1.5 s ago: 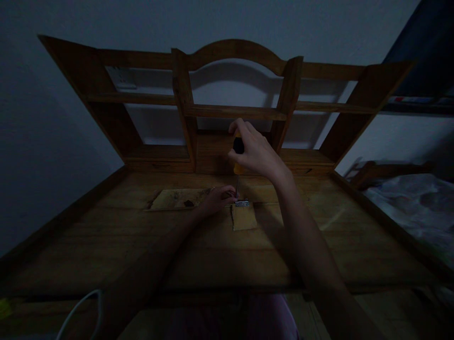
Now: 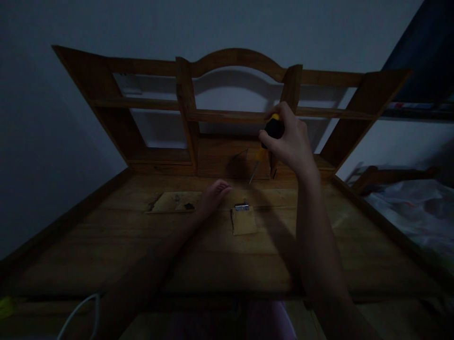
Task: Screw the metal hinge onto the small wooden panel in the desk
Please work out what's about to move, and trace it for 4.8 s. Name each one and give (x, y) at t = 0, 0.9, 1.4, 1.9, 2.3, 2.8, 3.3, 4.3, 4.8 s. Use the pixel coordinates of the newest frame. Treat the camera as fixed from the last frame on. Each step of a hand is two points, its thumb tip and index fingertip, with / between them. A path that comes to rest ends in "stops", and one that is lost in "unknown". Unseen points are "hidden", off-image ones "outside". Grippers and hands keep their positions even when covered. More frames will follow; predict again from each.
black and yellow screwdriver: (264, 150) (269, 150) (260, 168) (253, 171) (253, 172) (254, 173) (255, 172) (253, 174) (251, 174)
right hand: (265, 133)/(261, 116) (266, 134)/(266, 119) (256, 152)/(261, 145) (247, 157)/(255, 150) (245, 158)/(254, 149) (247, 159)/(255, 150) (249, 157)/(257, 151) (250, 161)/(251, 154) (246, 161)/(250, 151)

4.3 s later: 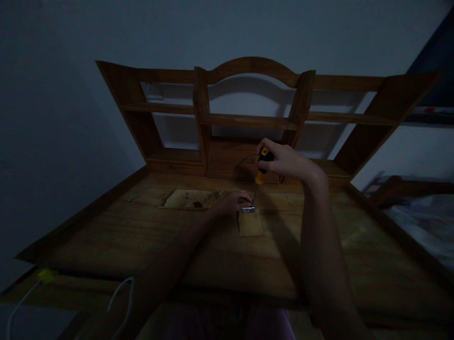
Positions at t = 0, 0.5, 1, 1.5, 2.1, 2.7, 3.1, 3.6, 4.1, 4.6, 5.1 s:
right hand: (257, 164)/(259, 156) (253, 163)/(258, 154) (252, 161)/(254, 150) (251, 162)/(252, 153) (252, 162)/(252, 154) (253, 163)/(250, 153) (249, 161)/(249, 153) (251, 160)/(252, 151) (251, 159)/(252, 153) stops

